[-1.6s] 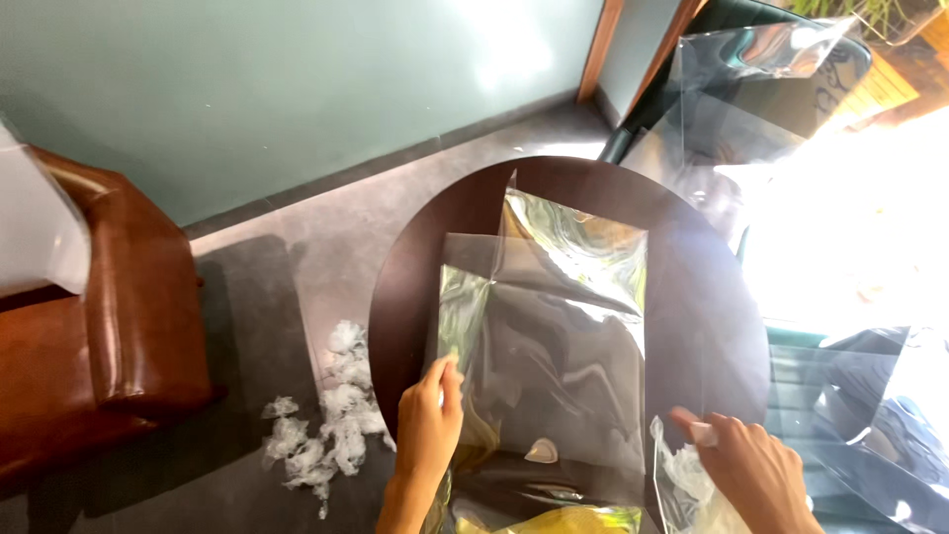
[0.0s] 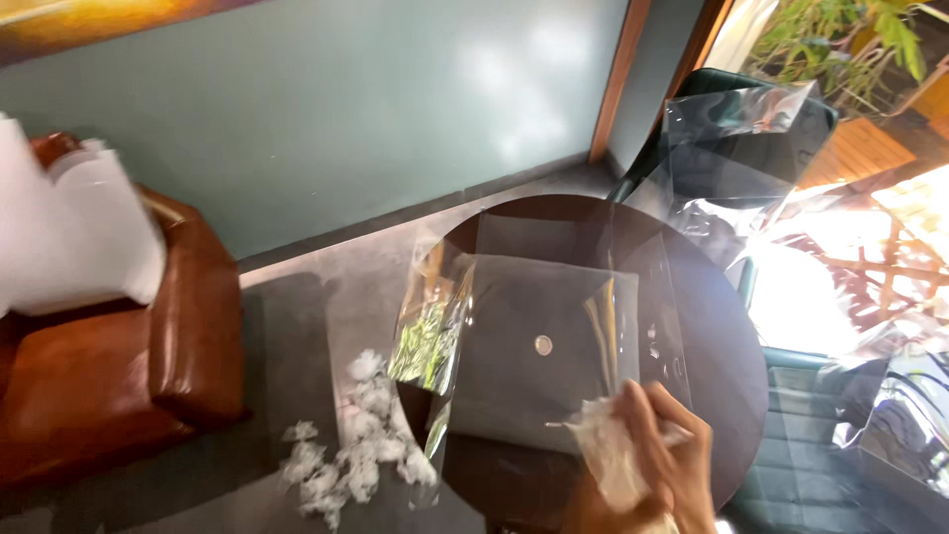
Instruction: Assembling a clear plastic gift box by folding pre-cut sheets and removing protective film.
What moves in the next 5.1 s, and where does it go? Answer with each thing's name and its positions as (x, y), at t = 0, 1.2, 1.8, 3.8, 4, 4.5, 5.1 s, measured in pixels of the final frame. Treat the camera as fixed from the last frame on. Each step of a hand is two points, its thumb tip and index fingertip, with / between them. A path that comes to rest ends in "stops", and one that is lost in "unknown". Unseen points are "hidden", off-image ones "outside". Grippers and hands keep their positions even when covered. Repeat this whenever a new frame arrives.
crumpled protective film: (615, 452) outside hidden (420, 462) (420, 462) (420, 462) hidden
left hand: (623, 425)/(630, 427) outside outside outside outside (382, 434)/(386, 407) (440, 384)/(445, 378)
right hand: (644, 399)/(636, 424) outside outside outside outside (647, 514)/(641, 496) (694, 374)/(693, 378)

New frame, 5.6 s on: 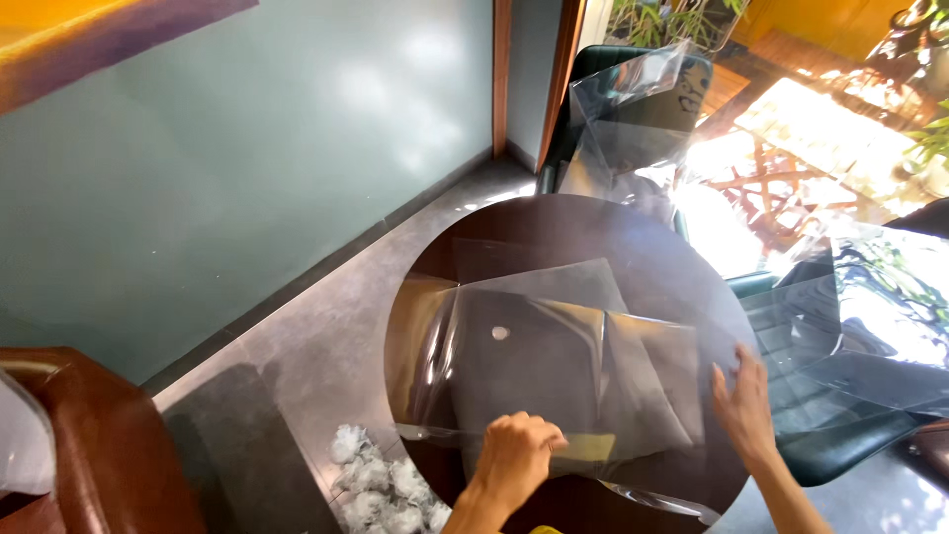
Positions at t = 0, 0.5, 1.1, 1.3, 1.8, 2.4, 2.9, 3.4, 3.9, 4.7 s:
left hand: (561, 438)/(558, 447) (551, 405)/(565, 415) (566, 408)/(575, 417) (567, 414)/(581, 421) (571, 427)/(573, 436) (585, 421)/(598, 427) (590, 424)/(598, 429) (588, 429)/(592, 439) (573, 441)/(571, 448) (582, 429)/(590, 431)
right hand: (714, 379)/(729, 349) (705, 527)/(704, 506) (651, 490)/(649, 478) (620, 478)/(621, 476) (593, 467)/(596, 468) (611, 448)/(604, 451) (609, 443)/(600, 451) (602, 450)/(594, 446) (614, 441)/(590, 443) (593, 451)/(591, 452)

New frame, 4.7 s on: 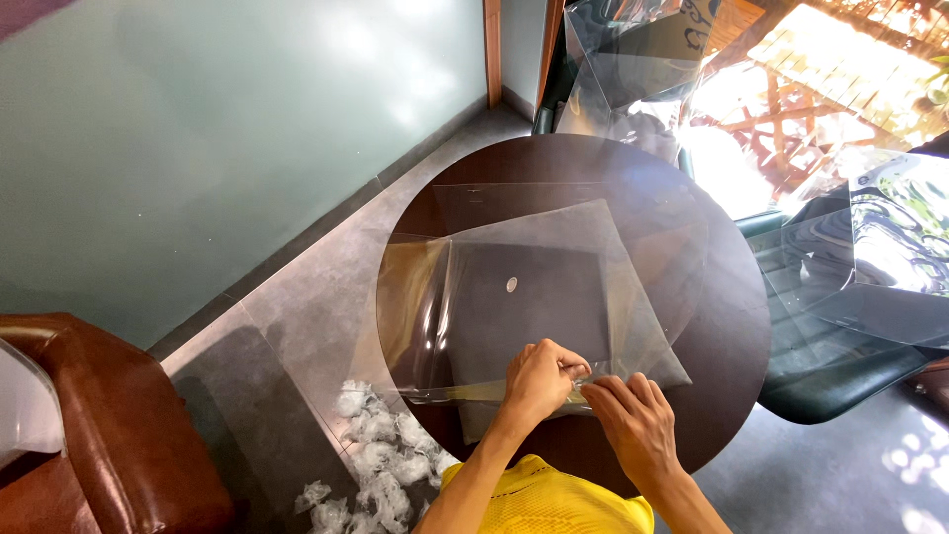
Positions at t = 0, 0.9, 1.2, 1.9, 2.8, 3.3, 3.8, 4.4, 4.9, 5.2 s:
left hand: (579, 368)/(588, 370) (581, 378)/(587, 383) (573, 380)/(585, 386) (567, 387)/(588, 379) (569, 365)/(585, 365) (572, 362)/(583, 362) (570, 362)/(577, 357) (575, 364)/(581, 360) stops
right hand: (590, 389)/(588, 390) (587, 396)/(584, 391) (590, 396)/(584, 393) (584, 392)/(581, 382) (587, 379)/(581, 361) (589, 379)/(583, 363) (579, 369)/(582, 364) (597, 380)/(583, 366) (591, 366)/(589, 371) (590, 364)/(591, 371)

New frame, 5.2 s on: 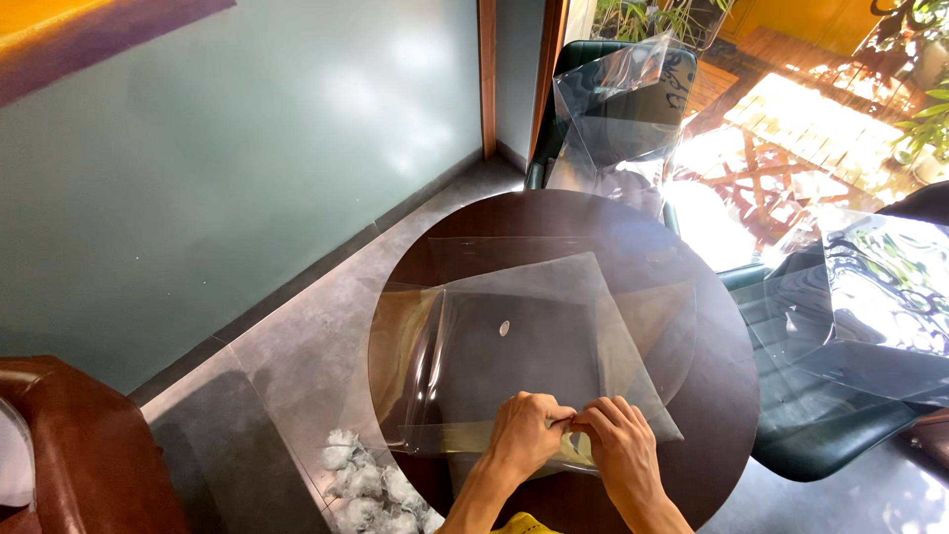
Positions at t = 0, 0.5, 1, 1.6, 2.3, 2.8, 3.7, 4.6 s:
clear plastic box sheet: (519, 359) (519, 357) (519, 360) (508, 364) (516, 347) (507, 343) (513, 332) (523, 336)
left hand: (568, 418)/(564, 429) (571, 419)/(579, 415) (570, 429)/(580, 414) (326, 425)/(309, 434) (385, 467)/(381, 464) (424, 465)/(420, 465) (531, 445)/(519, 441) (562, 446)/(556, 460)
right hand: (576, 419)/(577, 427) (575, 421)/(589, 406) (575, 432)/(583, 421) (638, 414)/(657, 393) (644, 326)/(647, 308) (563, 403)/(567, 373) (531, 397)/(533, 386) (568, 441)/(560, 431)

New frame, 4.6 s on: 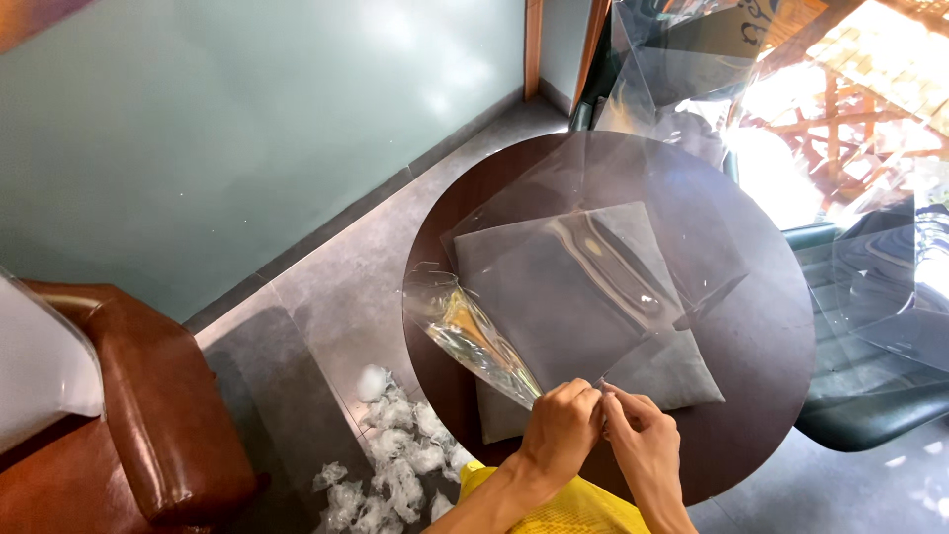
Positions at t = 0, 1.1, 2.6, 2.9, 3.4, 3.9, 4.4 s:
left hand: (598, 402)/(590, 415) (601, 428)/(600, 399) (583, 405)/(594, 403) (586, 398)/(593, 381) (587, 394)/(593, 385) (592, 397)/(594, 394) (586, 392)/(591, 404)
right hand: (605, 398)/(596, 387) (595, 408)/(586, 402) (598, 394)/(593, 413) (597, 387)/(590, 389) (609, 401)/(599, 401) (601, 394)/(598, 406) (598, 389)/(590, 395)

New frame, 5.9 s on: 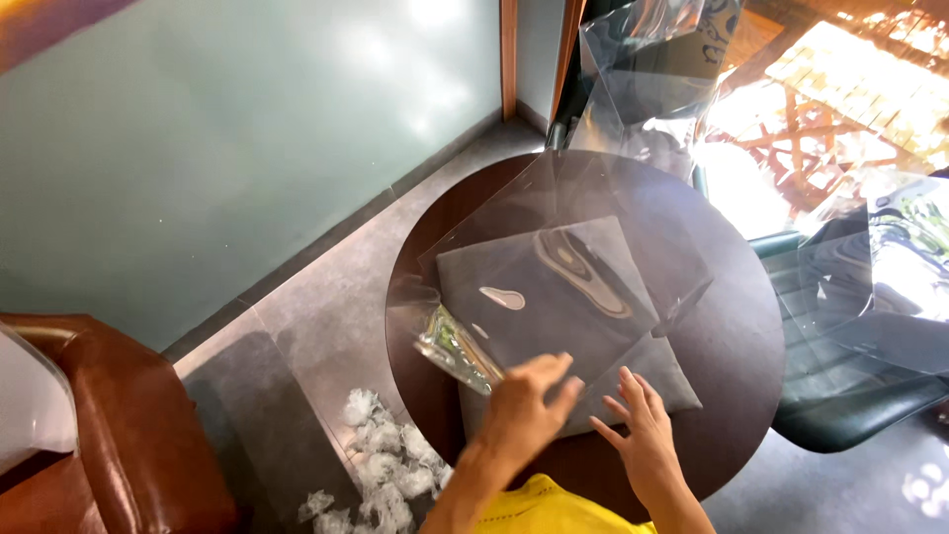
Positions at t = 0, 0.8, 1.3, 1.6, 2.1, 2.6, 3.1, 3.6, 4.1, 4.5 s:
clear plastic box sheet: (552, 297) (550, 306) (552, 303) (555, 314) (530, 324) (537, 310) stops
left hand: (576, 378)/(567, 349) (452, 337)/(453, 356) (431, 370)/(434, 325) (431, 351)/(448, 311) (547, 429)/(539, 427) (563, 367)/(551, 374) (570, 346)/(558, 358) (578, 369)/(584, 383) (589, 374)/(600, 386) (600, 378)/(608, 384)
right hand: (621, 382)/(628, 370) (662, 302)/(656, 273) (552, 417)/(545, 398) (658, 369)/(719, 358) (650, 260)/(656, 232) (660, 383)/(649, 384) (639, 428)/(632, 419) (604, 411)/(607, 414) (621, 400)/(618, 396) (621, 398)/(616, 395)

